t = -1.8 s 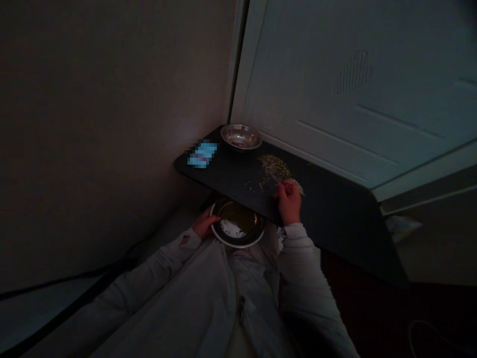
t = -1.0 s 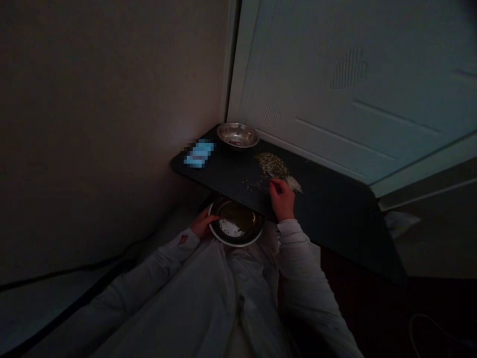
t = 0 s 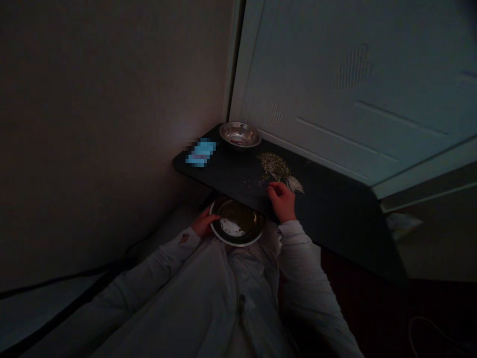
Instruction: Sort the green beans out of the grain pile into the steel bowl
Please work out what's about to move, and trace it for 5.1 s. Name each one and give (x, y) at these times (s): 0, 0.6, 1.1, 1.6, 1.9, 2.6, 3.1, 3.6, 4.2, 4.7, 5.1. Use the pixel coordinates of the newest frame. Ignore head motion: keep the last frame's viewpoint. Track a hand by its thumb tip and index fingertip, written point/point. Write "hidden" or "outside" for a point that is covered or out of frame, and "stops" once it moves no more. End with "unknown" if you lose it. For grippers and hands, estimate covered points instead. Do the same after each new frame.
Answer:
translucent plastic scraper card: (259, 187) (250, 197) (252, 199) (277, 182) (276, 184) (270, 188) (272, 186) (270, 184) (269, 186) stops
right hand: (270, 189)/(268, 186) (260, 197)/(258, 197) (262, 197)/(261, 198) (285, 186)/(283, 188) (286, 187)/(284, 188) (278, 187)/(276, 189) (281, 186)/(279, 188) (281, 185)/(279, 185) (279, 183)/(277, 184) stops

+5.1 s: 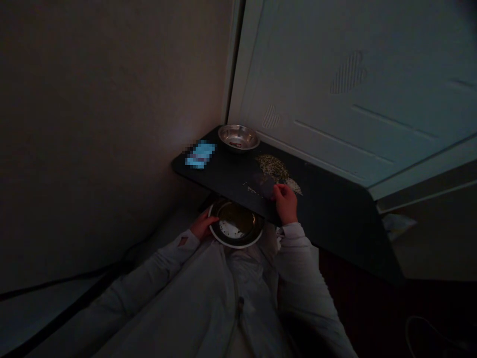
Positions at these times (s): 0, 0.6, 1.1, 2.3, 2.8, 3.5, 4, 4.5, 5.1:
steel bowl with green beans: (236, 222) (234, 223) (236, 223) (236, 222) (235, 222) (235, 222) (242, 234) (250, 240) (238, 231)
translucent plastic scraper card: (265, 186) (246, 193) (259, 201) (294, 198) (298, 194) (315, 204) (299, 215) (276, 208) (272, 175)
left hand: (220, 218)/(219, 206) (220, 219)/(220, 206) (219, 219)/(219, 206) (220, 218)/(220, 206) (220, 218)/(220, 205) (220, 218)/(220, 206) (227, 224)/(231, 217) (234, 229)/(239, 222) (222, 225)/(225, 214)
right hand: (275, 187)/(274, 188) (255, 192)/(255, 195) (268, 201)/(268, 204) (301, 203)/(302, 206) (305, 192)/(305, 194) (323, 201)/(323, 198) (309, 219)/(309, 220) (289, 212)/(288, 211) (281, 178)/(280, 178)

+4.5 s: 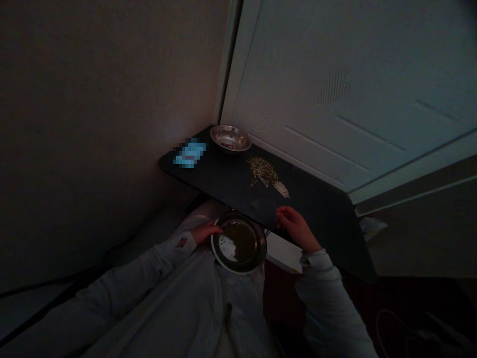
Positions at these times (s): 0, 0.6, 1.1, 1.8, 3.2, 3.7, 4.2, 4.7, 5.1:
steel bowl with green beans: (238, 243) (226, 233) (216, 230) (217, 230) (218, 226) (218, 227) stops
translucent plastic scraper card: (265, 211) (262, 178) (261, 182) (253, 183) (243, 181) (230, 182) (236, 196) (253, 189) (266, 198)
left hand: (223, 232)/(228, 224) (210, 227)/(214, 216) (200, 225)/(203, 212) (197, 226)/(202, 215) (198, 222)/(203, 211) stops
right hand: (278, 215)/(276, 214) (271, 180)/(269, 181) (270, 182)/(268, 180) (262, 183)/(259, 182) (251, 180)/(248, 178) (241, 179)/(237, 176) (250, 195)/(245, 193) (261, 187)/(258, 184) (275, 198)/(273, 196)

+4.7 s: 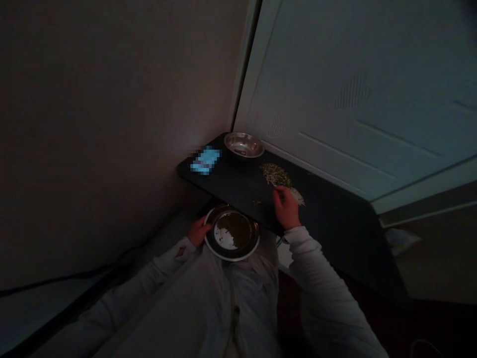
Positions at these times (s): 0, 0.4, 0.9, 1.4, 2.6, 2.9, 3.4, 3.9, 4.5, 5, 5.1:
translucent plastic scraper card: (267, 195) (280, 204) (279, 210) (271, 211) (266, 202) (265, 202) (264, 202) (260, 207) (256, 209) (269, 198) (269, 198)
right hand: (275, 194)/(272, 190) (290, 205)/(288, 203) (291, 213)/(290, 212) (284, 214)/(281, 213) (278, 204)/(276, 203) (277, 204)/(274, 203) (276, 206)/(272, 204) (271, 208)/(267, 208) (267, 209)/(263, 207) (281, 203)/(277, 200) (283, 202)/(279, 199)

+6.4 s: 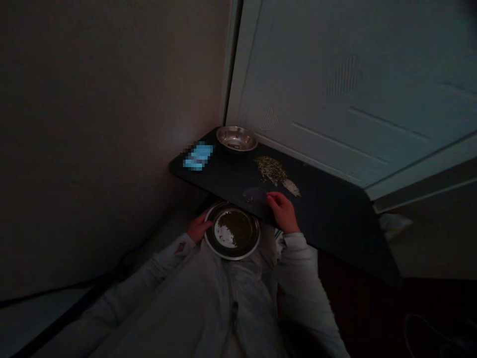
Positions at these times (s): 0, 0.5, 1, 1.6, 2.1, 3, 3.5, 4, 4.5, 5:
translucent plastic scraper card: (257, 196) (256, 196) (261, 201) (259, 199) (254, 200) (267, 199) (265, 199) (259, 204) (263, 200) (264, 199)
right hand: (269, 198)/(266, 197) (269, 199)/(266, 198) (273, 199)/(270, 200) (271, 199)/(269, 199) (266, 201)/(263, 201) (278, 198)/(275, 198) (277, 199)/(274, 199) (272, 202)/(269, 202) (275, 199)/(272, 199) (276, 199)/(273, 198)

